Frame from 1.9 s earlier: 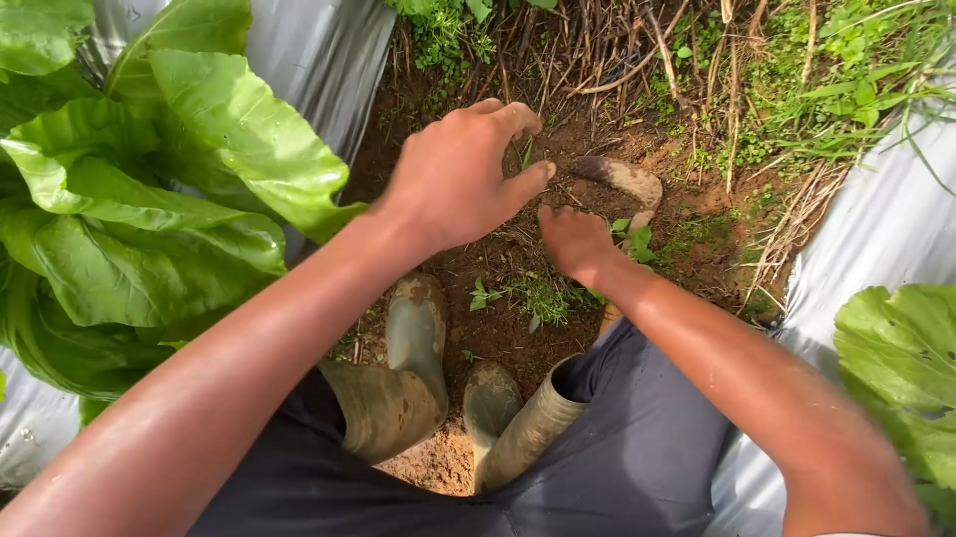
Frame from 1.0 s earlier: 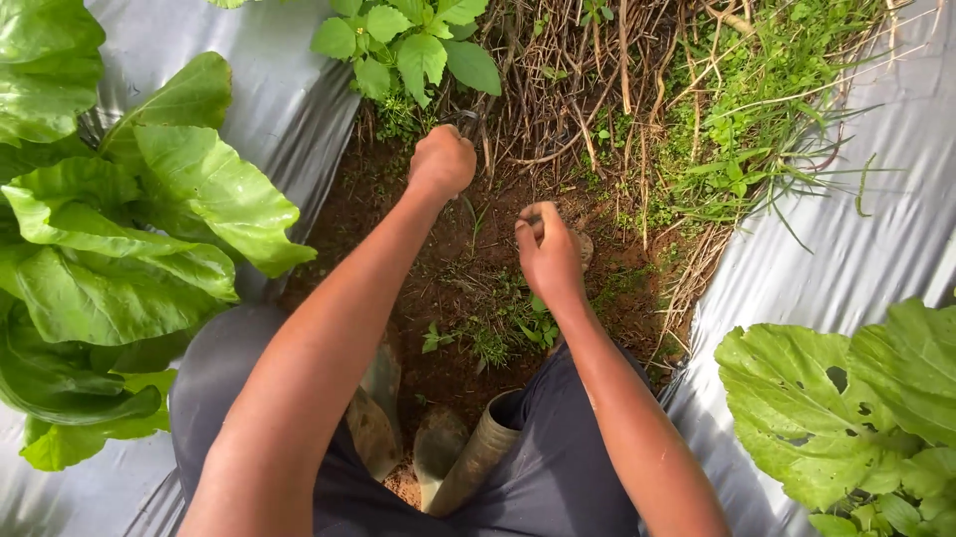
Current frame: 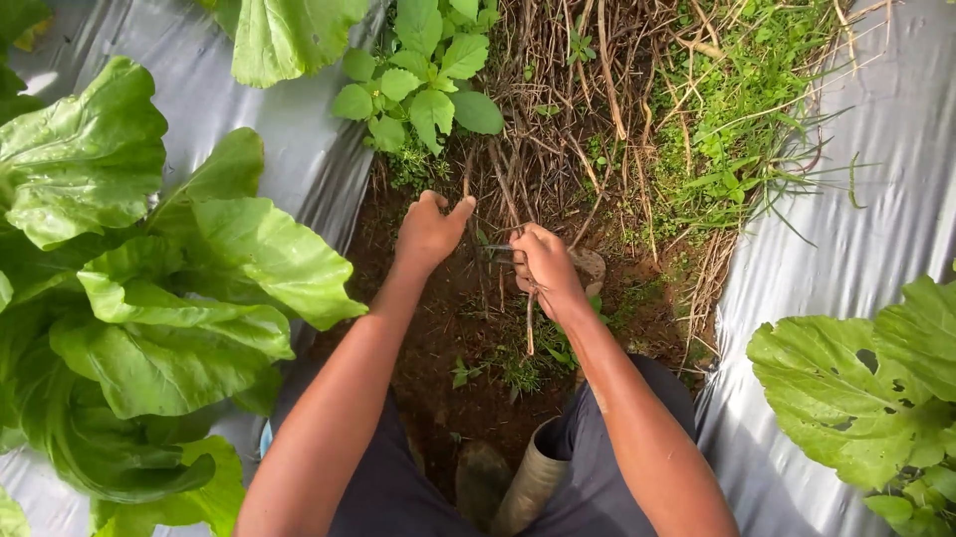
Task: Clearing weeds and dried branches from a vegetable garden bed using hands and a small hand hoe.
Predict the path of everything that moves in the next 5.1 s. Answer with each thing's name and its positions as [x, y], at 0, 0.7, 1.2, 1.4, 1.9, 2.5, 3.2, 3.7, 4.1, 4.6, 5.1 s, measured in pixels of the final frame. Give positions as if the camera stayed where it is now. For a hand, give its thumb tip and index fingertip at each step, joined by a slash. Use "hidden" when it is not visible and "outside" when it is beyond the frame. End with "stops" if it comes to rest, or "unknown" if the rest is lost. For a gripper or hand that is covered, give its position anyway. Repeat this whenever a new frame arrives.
forked dried branch: [505, 186] [489, 116] [499, 104] [499, 104] [515, 99] [663, 122] [638, 132] [628, 128] [562, 106] [449, 97] [484, 100]
thin dark twig: hidden hidden hidden hidden hidden [460, 214] [495, 259] hidden hidden hidden hidden
left hand: [467, 196]/[443, 207] [466, 167]/[459, 181] [443, 149]/[467, 190] [455, 161]/[469, 197] [474, 154]/[484, 203] [371, 147]/[383, 165] [479, 251]/[484, 243] [513, 323]/[502, 278] [470, 168]/[461, 153] [427, 132]/[449, 165] [448, 122]/[472, 149]
right hand: [519, 242]/[512, 243] [527, 235]/[518, 229] [521, 219]/[529, 211] [523, 223]/[536, 212] [528, 212]/[516, 231] [620, 180]/[589, 200] [620, 171]/[607, 169] [605, 174]/[611, 155] [546, 197]/[526, 205] [503, 215]/[522, 190] [539, 198]/[556, 176]

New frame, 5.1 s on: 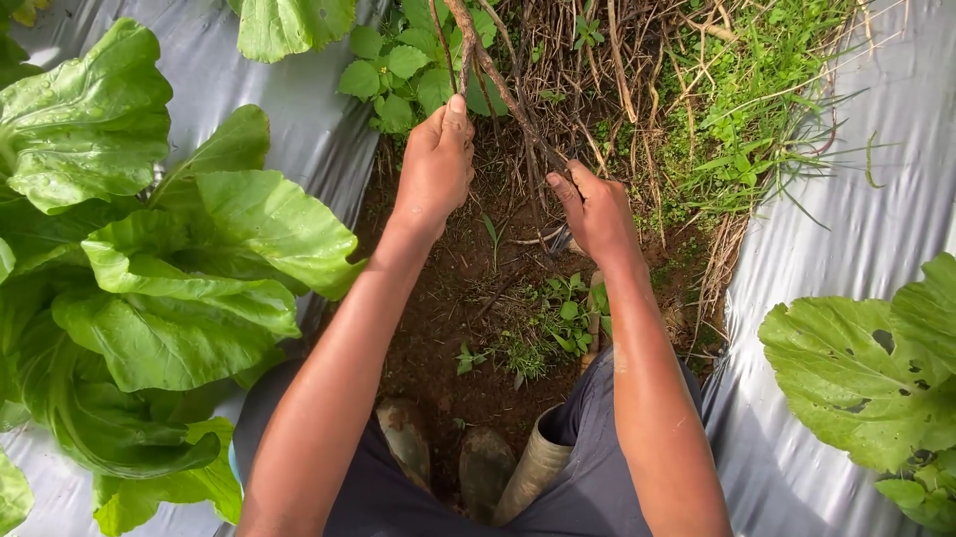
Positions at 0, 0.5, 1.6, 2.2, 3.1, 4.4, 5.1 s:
forked dried branch: [496, 78] [517, 83] [628, 74] [624, 121] [636, 133] hidden [659, 191]
left hand: [460, 98]/[484, 127] [438, 115]/[450, 124] [495, 182]/[500, 183] [542, 323]/[549, 303] [562, 302]/[541, 273] [508, 401]/[566, 366] [524, 307]/[514, 292]
right hand: [551, 180]/[567, 159] [595, 163]/[603, 184] [650, 141]/[636, 169] [629, 142]/[635, 141] [641, 147]/[629, 174] [693, 196]/[683, 210] [634, 240]/[613, 236]

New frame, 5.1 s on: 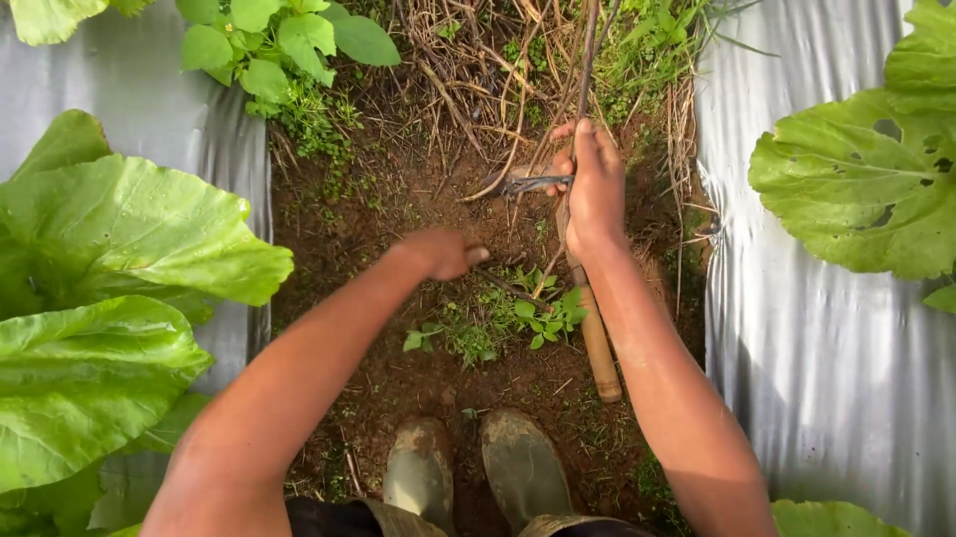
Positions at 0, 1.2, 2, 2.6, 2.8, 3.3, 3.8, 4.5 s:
forked dried branch: [589, 60] [464, 31] [413, 43] [437, 66] [427, 56] [456, 102] [474, 153] [414, 102]
long bent dried twig: hidden [556, 95] [644, 93] [605, 121] [609, 124] [711, 84] [699, 136] [551, 180]
left hand: [491, 256]/[477, 248] [467, 51]/[485, 64] [401, 51]/[425, 37] [464, 46]/[452, 60] [445, 35]/[439, 57] [474, 88]/[465, 108] [516, 150]/[505, 146] [447, 73]/[435, 97]
right hand: [581, 128]/[556, 134] [521, 157]/[514, 179] [657, 143]/[636, 166] [607, 144]/[592, 145] [606, 143]/[592, 155] [711, 99]/[686, 119] [736, 103]/[720, 96] [524, 188]/[531, 202]

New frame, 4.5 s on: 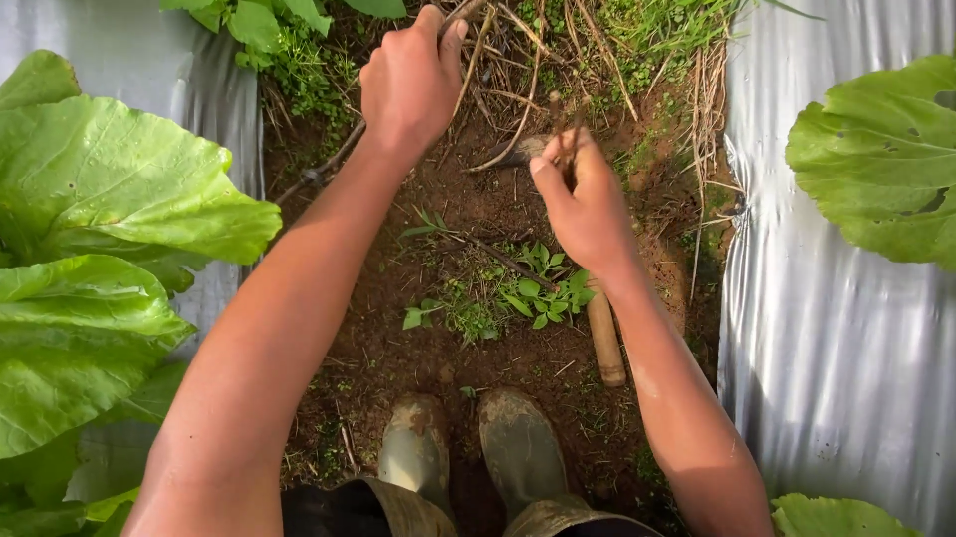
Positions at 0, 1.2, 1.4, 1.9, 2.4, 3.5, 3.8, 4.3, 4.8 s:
forked dried branch: [418, 57] [444, 9] [444, 24] [425, 38] [436, 39] [560, 104] [517, 72] [467, 65] [474, 53]
thin brown twig: hidden [567, 114] [579, 119] [634, 90] [508, 174] hidden hidden hidden hidden
left hand: [456, 24]/[441, 52] outside/[452, 37] outside/[459, 40] [451, 26]/[423, 57] [491, 22]/[455, 52] [569, 109]/[558, 126] [535, 74]/[530, 91] [495, 58]/[491, 66] [484, 34]/[486, 82]
right hand: [535, 157]/[541, 172] [571, 126]/[543, 114] [584, 128]/[556, 127] [656, 133]/[633, 139] [546, 197]/[537, 181] [584, 108]/[581, 104] [598, 114]/[588, 132] [511, 270]/[484, 247] [597, 133]/[595, 112]

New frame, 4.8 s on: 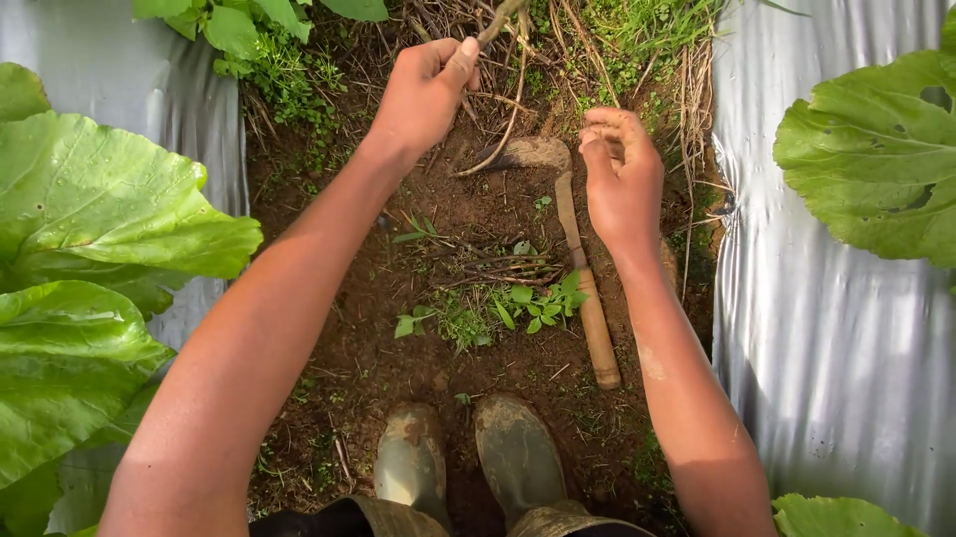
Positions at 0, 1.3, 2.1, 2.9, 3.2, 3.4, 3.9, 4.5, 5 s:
forked dried branch: [463, 60] [474, 65] [514, 80] [522, 84] [514, 89] [495, 100] [471, 91] [448, 66] [462, 84]
left hand: [473, 41]/[476, 89] [504, 50]/[474, 87] [539, 66]/[516, 104] [517, 80]/[520, 88] [521, 86]/[518, 95] [509, 94]/[502, 114] [506, 83]/[481, 94] [460, 53]/[452, 91] outside/[452, 22]
right hand: [589, 138]/[587, 117] [627, 123]/[605, 123] [613, 90]/[596, 96] [589, 98]/[565, 95] [590, 98]/[570, 97] [612, 100]/[593, 105] [601, 125]/[589, 134] [468, 253]/[465, 235] [480, 175]/[457, 179]

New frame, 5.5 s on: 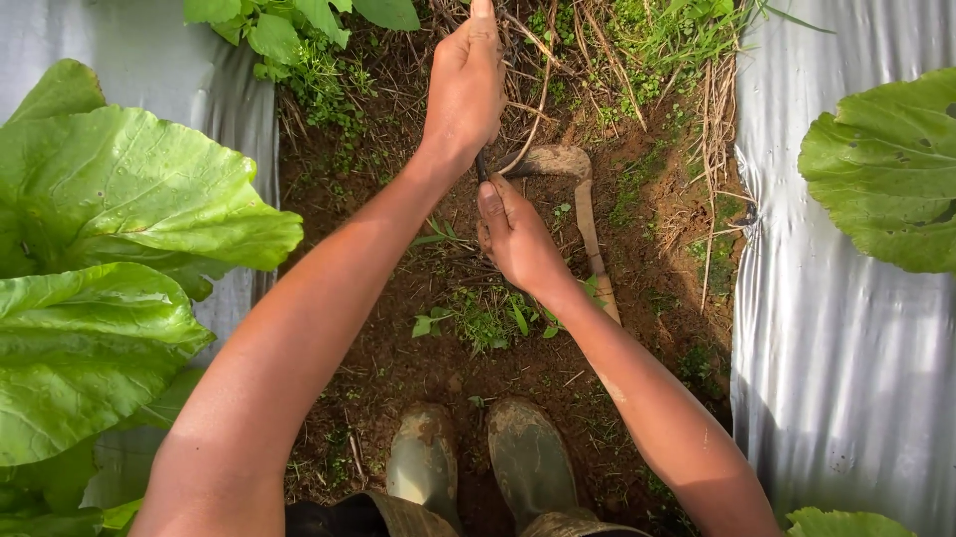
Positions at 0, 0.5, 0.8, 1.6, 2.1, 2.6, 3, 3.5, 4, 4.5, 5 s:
sickle with wooden handle: [593, 249] [593, 249] [593, 249] [593, 249] [593, 249] [593, 249] [593, 249] [593, 249] [593, 249] [595, 247] [608, 232]
forked dried branch: [481, 97] [528, 98] [499, 84] [532, 153] [518, 179] [512, 177] [492, 134] [540, 192] [553, 293] stops
left hand: [485, 7]/[483, 68] [556, 80]/[529, 127] [519, 66]/[496, 114] [520, 150]/[509, 127] [498, 180]/[486, 166] [491, 179]/[482, 166] [510, 143]/[483, 152] [539, 208]/[547, 196] [537, 267]/[529, 246] [533, 304]/[526, 266] [525, 309]/[522, 266]
right hand: [486, 190]/[488, 171] [530, 191]/[524, 188] [514, 244]/[501, 231] [553, 160]/[565, 138] [534, 191]/[547, 188] [542, 183]/[544, 191] [572, 149]/[584, 150] [546, 230]/[544, 227] [609, 325]/[622, 312] [583, 344]/[607, 329] [617, 334]/[638, 299]

